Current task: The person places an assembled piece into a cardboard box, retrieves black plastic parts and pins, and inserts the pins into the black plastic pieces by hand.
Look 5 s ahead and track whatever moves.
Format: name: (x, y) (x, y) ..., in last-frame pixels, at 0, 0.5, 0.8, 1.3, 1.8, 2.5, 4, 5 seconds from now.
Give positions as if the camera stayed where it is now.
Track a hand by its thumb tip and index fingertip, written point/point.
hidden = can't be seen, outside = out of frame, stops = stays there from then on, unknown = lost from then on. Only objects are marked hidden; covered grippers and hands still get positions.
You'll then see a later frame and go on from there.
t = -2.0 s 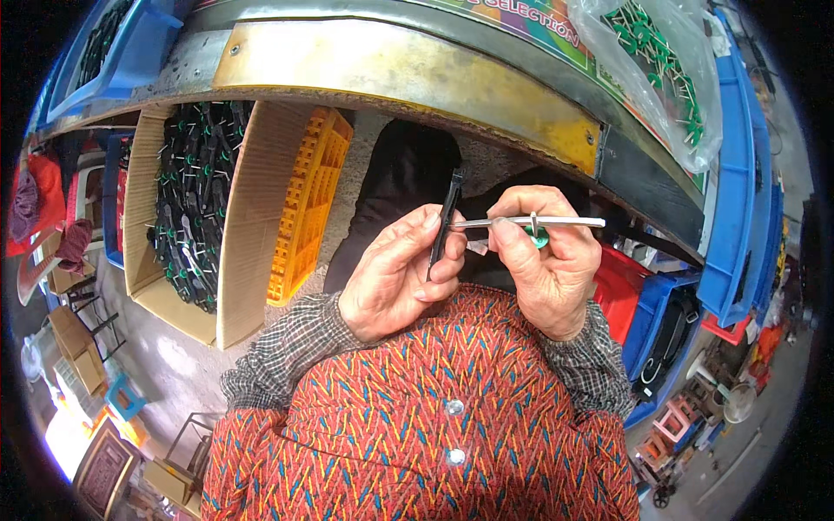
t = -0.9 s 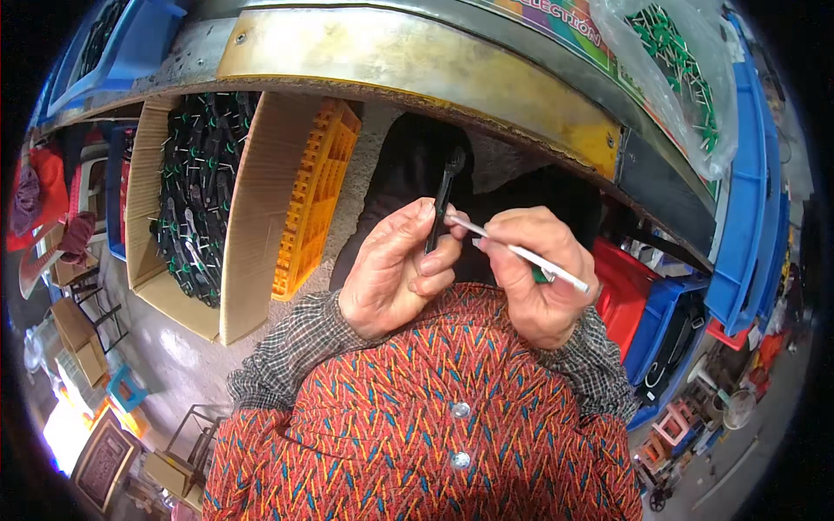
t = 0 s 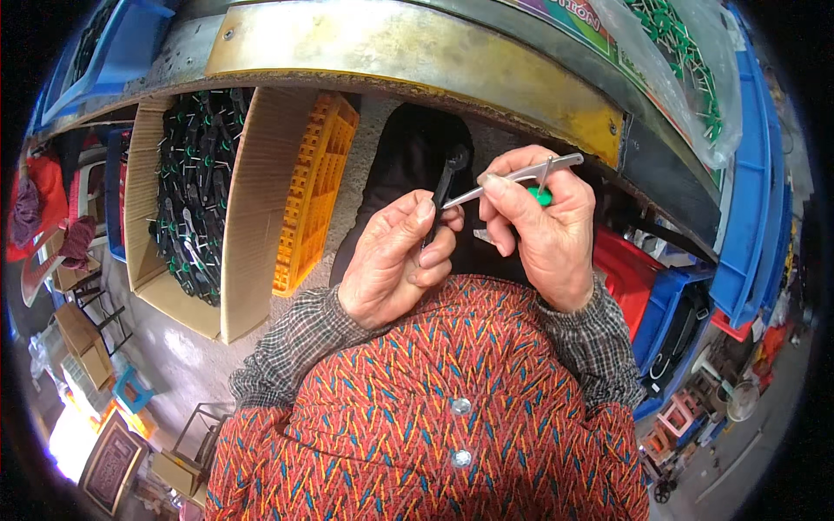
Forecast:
black plastic arm piece: (440, 198) (434, 197) (432, 196) (432, 197) (431, 195) (426, 191) (422, 196) (408, 194)
slim metal hand tool: (512, 180) (509, 204) (504, 187) (503, 195) (502, 190) (487, 179) (485, 185) (482, 230)
metal pin with green disc: (540, 195) (527, 227) (524, 204) (520, 216) (521, 210) (508, 194) (502, 203) (492, 243)
left hand: (421, 202)/(440, 213) (414, 198)/(440, 209) (414, 202)/(433, 213) (414, 202)/(433, 211) (414, 199)/(433, 208) (411, 197)/(422, 206) (407, 201)/(422, 209) (390, 194)/(415, 203)
right hand: (492, 181)/(487, 186) (479, 201)/(479, 198) (479, 188)/(476, 192) (474, 194)/(471, 196) (477, 185)/(473, 187) (465, 183)/(462, 184) (458, 193)/(458, 192) (446, 226)/(447, 208)

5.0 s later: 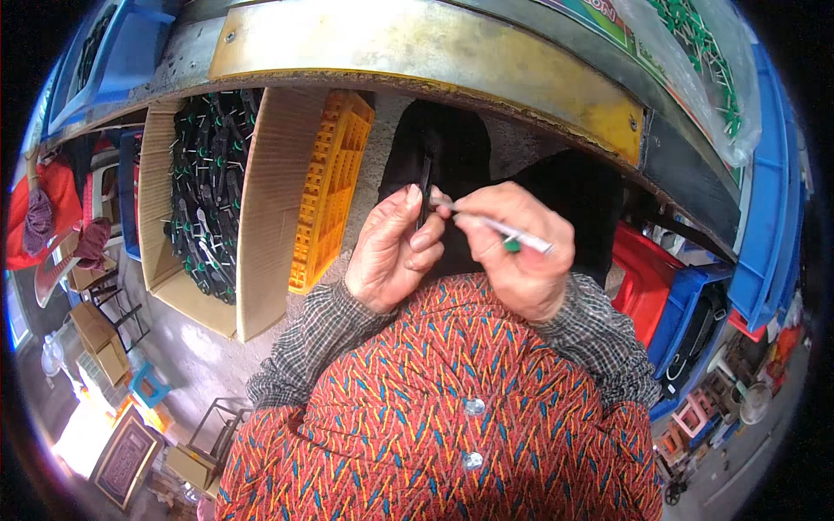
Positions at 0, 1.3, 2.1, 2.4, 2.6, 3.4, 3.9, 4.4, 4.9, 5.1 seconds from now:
black plastic arm piece: (425, 191) (434, 182) (440, 206) (421, 218) (417, 225) (382, 236) (378, 235) (381, 233) (380, 232) (390, 228)
slim metal hand tool: (502, 229) (531, 217) (760, 165) hidden hidden hidden hidden hidden hidden hidden
metal pin with green disc: (512, 244) (551, 237) (718, 225) (751, 223) (698, 219) (440, 257) (424, 259) (427, 253) stops
left hand: (406, 191)/(433, 201) (417, 197)/(440, 201) (425, 217)/(442, 202) (405, 224)/(427, 208) (401, 226)/(421, 210) (371, 247)/(391, 225) (369, 247)/(389, 229) (373, 247)/(392, 230) (384, 247)/(392, 232) (388, 246)/(395, 235)
right hand: (464, 225)/(465, 206) (502, 223)/(506, 202) (757, 172)/(759, 179) (723, 181)/(726, 184) (661, 206)/(672, 198) (435, 276)/(437, 246) (415, 279)/(419, 247) (417, 274)/(420, 248) (427, 267)/(429, 253) (426, 269)/(428, 247)

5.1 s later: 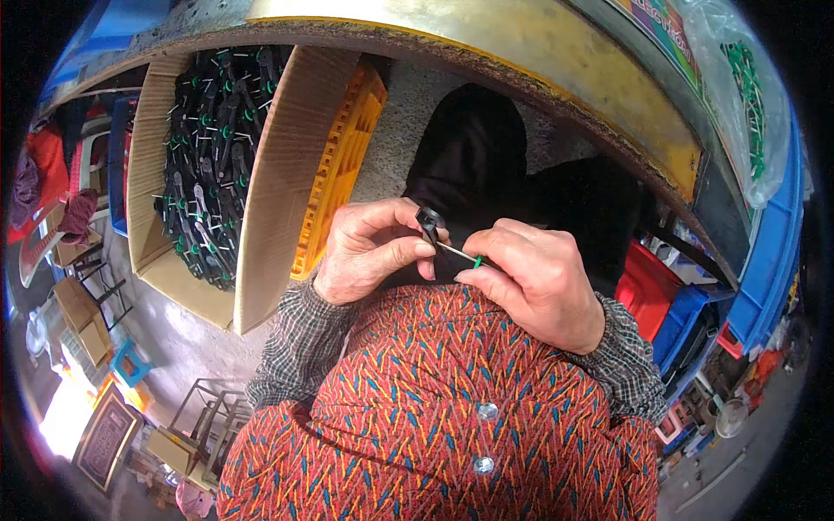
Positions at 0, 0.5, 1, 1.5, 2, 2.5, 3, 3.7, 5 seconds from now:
black plastic arm piece: (429, 228) (442, 235) (447, 234) (439, 233) (439, 230) (434, 225) stops
metal pin with green disc: (477, 262) (482, 255) (475, 252) (479, 254) (479, 250) (477, 247) (474, 241) (473, 233) (476, 230)
right hand: (469, 277)/(474, 254) (472, 270)/(480, 254) (486, 263)/(493, 255) (474, 275)/(487, 241) (479, 264)/(481, 242) (471, 264)/(479, 236) (470, 253)/(473, 229) (471, 243)/(476, 219) (464, 248)/(483, 233)

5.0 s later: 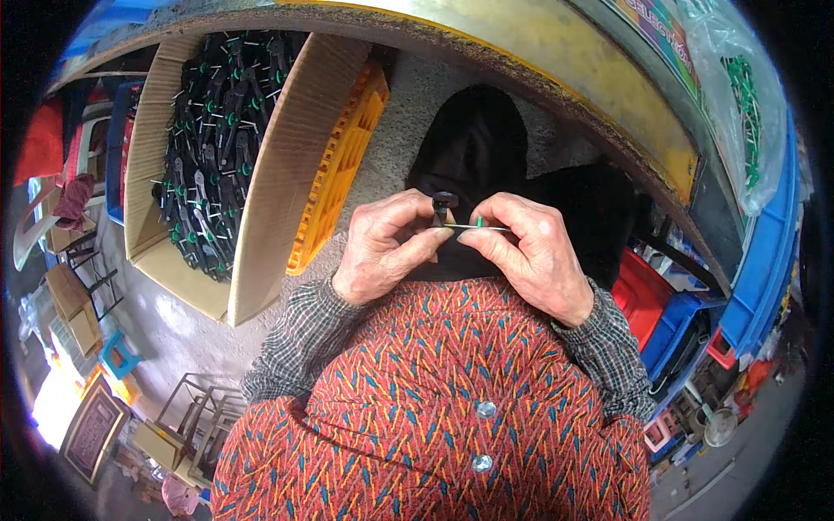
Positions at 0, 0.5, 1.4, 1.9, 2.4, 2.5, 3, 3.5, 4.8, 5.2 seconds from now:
left hand: (440, 232)/(438, 229) (445, 236)/(441, 224) (445, 232)/(448, 221) (445, 233)/(449, 218) (444, 232)/(445, 215) (444, 231)/(445, 215) (444, 231)/(444, 212) (446, 231)/(448, 214) stops

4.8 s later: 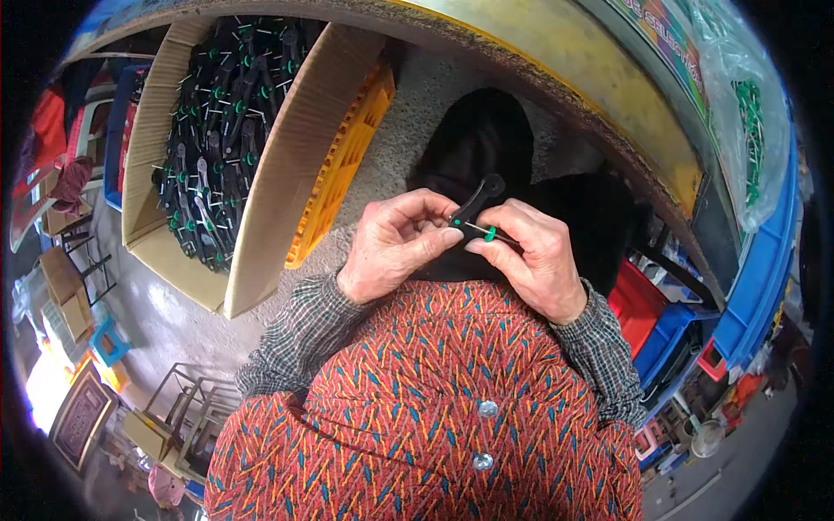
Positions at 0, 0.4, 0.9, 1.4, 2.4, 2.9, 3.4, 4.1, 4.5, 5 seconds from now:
black plastic arm piece: (463, 218) (461, 217) (464, 215) (462, 212) (537, 203) (546, 206) (547, 198) (539, 199) (545, 182) (619, 55)
metal pin with green disc: (490, 233) (492, 233) (497, 231) (495, 228) (565, 230) (581, 236) (590, 235) (570, 232) (594, 246) (702, 180)
small green plastic plug: (457, 223) (456, 224) (458, 221) (456, 218) (524, 209) (536, 209) (536, 201) (531, 201) (536, 185) (602, 58)
left hand: (454, 238)/(457, 221) (453, 238)/(456, 221) (456, 236)/(459, 218) (456, 236)/(456, 215) (533, 228)/(531, 204) (544, 226)/(545, 205) (549, 217)/(545, 197) (535, 222)/(539, 193) (540, 206)/(542, 177) (618, 74)/(603, 55)
right hand: (476, 246)/(487, 229) (479, 244)/(488, 236) (486, 224)/(485, 239) (482, 233)/(485, 247) (574, 230)/(550, 257) (573, 245)/(556, 250) (589, 222)/(562, 235) (569, 241)/(559, 246) (574, 254)/(576, 238) (682, 176)/(700, 163)

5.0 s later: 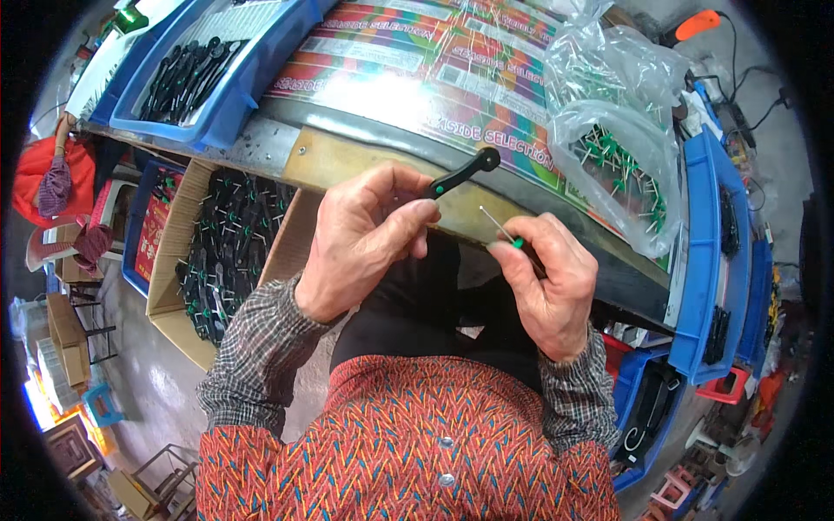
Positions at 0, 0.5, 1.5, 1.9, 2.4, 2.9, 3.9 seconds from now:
black plastic arm piece: (443, 186) (463, 145) (467, 152) (418, 116) (393, 114) (399, 130) (392, 131)
metal pin with green disc: (517, 242) (502, 183) (497, 180) (520, 173) (532, 133) (528, 146) (528, 146)
small green plastic plug: (439, 190) (459, 149) (466, 154) (469, 157) (471, 154) (473, 181) hidden
left hand: (428, 204)/(429, 192) (451, 158)/(449, 161) (455, 163)/(451, 155) (408, 125)/(406, 115) (383, 122)/(382, 104) (381, 138)/(386, 117) (459, 300)/(463, 301)
right hand: (494, 246)/(510, 232) (482, 187)/(495, 175) (481, 184)/(495, 179) (508, 183)/(525, 162) (475, 166)/(486, 154) (483, 189)/(491, 180) (471, 310)/(480, 298)

